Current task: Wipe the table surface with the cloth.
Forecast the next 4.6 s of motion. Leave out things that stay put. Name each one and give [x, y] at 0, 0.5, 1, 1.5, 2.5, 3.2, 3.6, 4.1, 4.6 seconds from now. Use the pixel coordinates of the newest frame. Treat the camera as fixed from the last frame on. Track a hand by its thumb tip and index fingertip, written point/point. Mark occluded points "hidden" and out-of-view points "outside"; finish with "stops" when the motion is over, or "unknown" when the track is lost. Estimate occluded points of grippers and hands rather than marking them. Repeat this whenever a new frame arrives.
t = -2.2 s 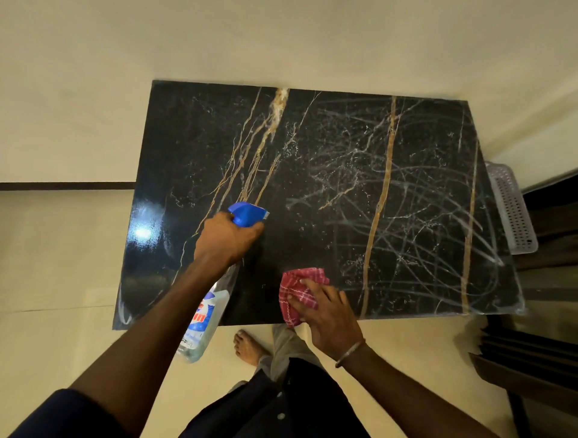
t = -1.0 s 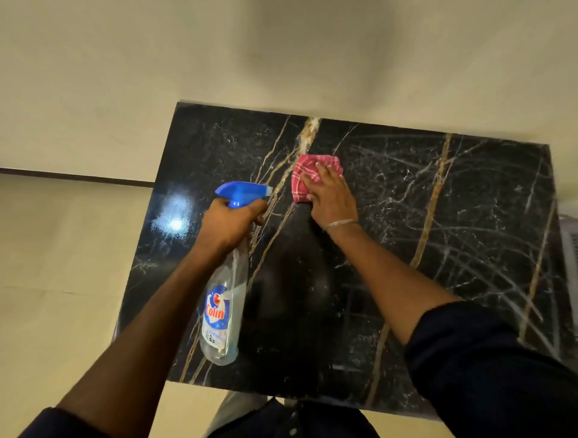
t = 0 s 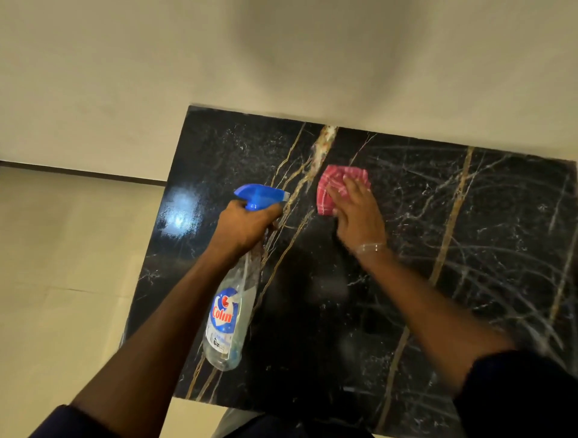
clear spray bottle with blue nozzle: [239, 284] [256, 273] [261, 271] [283, 306] [289, 301] [289, 307] [289, 303] [276, 289] [277, 295]
pink checked cloth: [341, 190] [358, 192] [362, 220] [386, 257] [395, 255] [404, 232] [380, 230] [388, 179] [391, 209]
left hand: [277, 205]/[266, 207] [296, 202]/[288, 206] [306, 200]/[297, 202] [339, 237]/[323, 223] [366, 244]/[338, 219] [350, 244]/[325, 228] [337, 235]/[320, 225] [320, 218]/[302, 211] [328, 229]/[314, 215]
right hand: [338, 213]/[335, 184] [356, 211]/[352, 185] [366, 242]/[351, 218] [411, 241]/[407, 235] [421, 258]/[407, 244] [411, 250]/[403, 225] [366, 255]/[368, 227] [373, 198]/[377, 172] [376, 233]/[379, 203]

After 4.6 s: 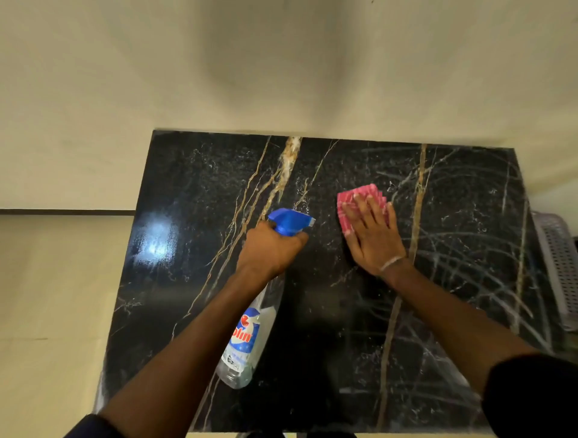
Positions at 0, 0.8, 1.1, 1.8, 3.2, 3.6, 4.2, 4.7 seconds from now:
clear spray bottle with blue nozzle: [260, 305] [307, 299] [304, 312] [297, 340] [277, 399] [275, 419] outside outside
pink checked cloth: [361, 209] [368, 240] [367, 152] [362, 187] [366, 258] [360, 355] [360, 329] [415, 384]
left hand: [302, 233]/[288, 222] [332, 223]/[311, 221] [320, 233]/[295, 232] [317, 258]/[291, 254] [316, 311]/[291, 299] [319, 329]/[288, 312] [326, 359]/[295, 334] [326, 361]/[297, 335]
right hand: [350, 233]/[349, 204] [367, 259]/[360, 231] [359, 164]/[360, 142] [360, 204]/[352, 176] [365, 278]/[355, 246] [350, 386]/[350, 343] [342, 353]/[349, 312] [399, 408]/[408, 366]

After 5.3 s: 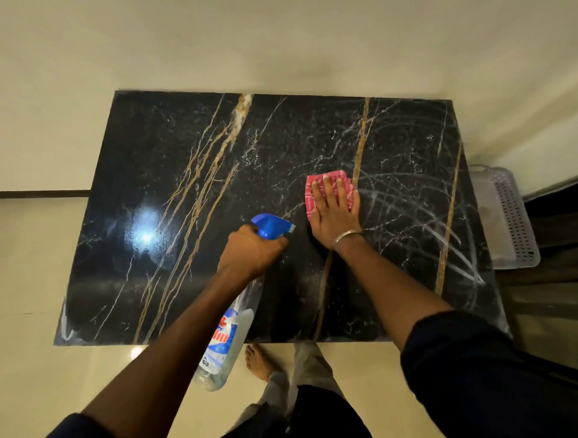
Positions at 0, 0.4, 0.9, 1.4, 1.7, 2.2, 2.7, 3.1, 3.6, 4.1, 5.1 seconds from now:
clear spray bottle with blue nozzle: [240, 309] [252, 285] [256, 265] [249, 249] [241, 245] [229, 231] [246, 220] [245, 230] [252, 231] [274, 236] [293, 269]
pink checked cloth: [329, 194] [340, 284] [325, 138] [331, 267] [322, 154] [254, 152] [364, 116] [296, 142] [365, 128] [353, 199] [366, 250]
left hand: [282, 236]/[257, 230] [290, 215]/[263, 212] [286, 196]/[267, 198] [276, 177]/[256, 180] [266, 176]/[246, 179] [255, 156]/[237, 168] [274, 156]/[261, 154] [274, 163]/[256, 169] [283, 167]/[264, 166] [307, 174]/[291, 177] [329, 202]/[316, 199]
right hand: [317, 210]/[320, 182] [330, 315]/[327, 280] [316, 155]/[315, 134] [332, 301]/[318, 264] [313, 173]/[310, 149] [252, 183]/[247, 169] [352, 129]/[355, 108] [290, 165]/[282, 143] [353, 143]/[354, 123] [346, 226]/[342, 194] [358, 276]/[355, 242]

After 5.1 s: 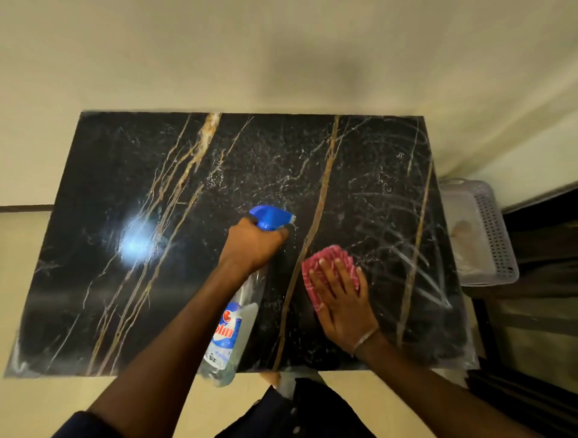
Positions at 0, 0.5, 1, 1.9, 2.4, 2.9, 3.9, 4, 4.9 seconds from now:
clear spray bottle with blue nozzle: [243, 302] [229, 348] [245, 349] [249, 355] [284, 342] [303, 346] [265, 318] [263, 315] [272, 302]
pink checked cloth: [329, 275] [331, 224] [343, 312] [367, 293] [390, 305] [397, 294] [350, 177] [345, 195] [311, 249]
left hand: [283, 230]/[269, 228] [271, 272]/[255, 265] [293, 274]/[276, 266] [301, 284]/[282, 266] [343, 287]/[322, 270] [376, 296]/[348, 276] [311, 249]/[294, 245] [306, 246]/[296, 242] [316, 227]/[301, 228]
right hand: [320, 302]/[318, 267] [317, 245]/[318, 217] [329, 340]/[331, 304] [354, 308]/[360, 284] [415, 300]/[391, 289] [425, 292]/[401, 278] [337, 192]/[338, 169] [332, 213]/[334, 186] [295, 278]/[293, 252]

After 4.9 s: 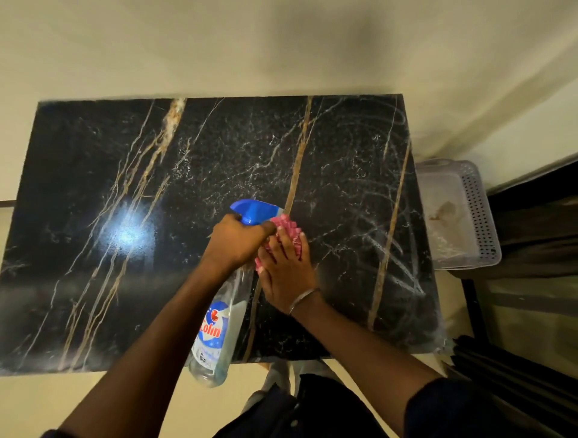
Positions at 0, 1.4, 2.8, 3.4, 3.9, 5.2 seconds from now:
clear spray bottle with blue nozzle: [229, 298] [259, 348] [297, 281] [259, 279] [255, 271] [233, 265]
pink checked cloth: [280, 240] [385, 335] [398, 234] [379, 209] [332, 275] [306, 196]
left hand: [274, 220]/[261, 221] [320, 283]/[311, 278] [355, 221]/[327, 209] [303, 208]/[287, 204] [299, 198]/[275, 199] [264, 191]/[246, 194]
right hand: [263, 270]/[262, 243] [365, 358]/[373, 321] [374, 254]/[385, 222] [358, 223]/[369, 196] [332, 309]/[316, 276] [297, 222]/[291, 191]

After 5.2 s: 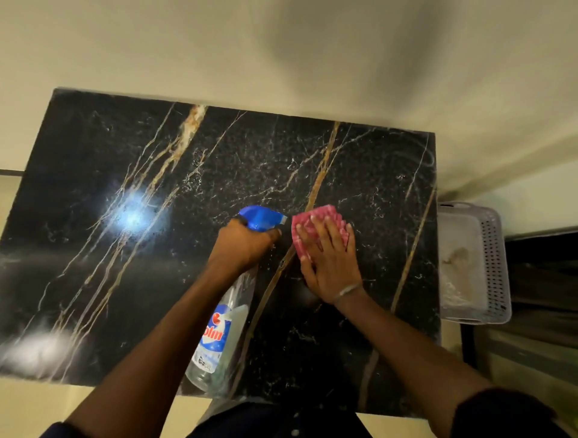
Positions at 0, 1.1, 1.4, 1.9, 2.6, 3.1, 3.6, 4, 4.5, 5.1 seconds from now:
clear spray bottle with blue nozzle: [232, 303] [262, 256] [264, 266] [253, 273] [304, 308] [262, 339] [214, 369] [153, 403] [101, 418] outside
pink checked cloth: [319, 232] [409, 250] [416, 225] [422, 141] [414, 371] [315, 335] [377, 377] [308, 339] [248, 338] [256, 363]
left hand: [277, 227]/[257, 224] [318, 196]/[303, 191] [316, 202]/[301, 198] [304, 205]/[291, 202] [372, 252]/[349, 237] [319, 263]/[308, 260] [287, 295]/[271, 288] [225, 326]/[211, 306] [166, 337]/[155, 307] [202, 374]/[186, 338]
right hand: [306, 257]/[304, 224] [387, 265]/[400, 237] [394, 242]/[403, 214] [400, 154]/[410, 131] [390, 393]/[400, 358] [294, 369]/[300, 326] [361, 400]/[369, 362] [274, 347]/[299, 317] [259, 328]/[252, 314] [296, 365]/[263, 340]

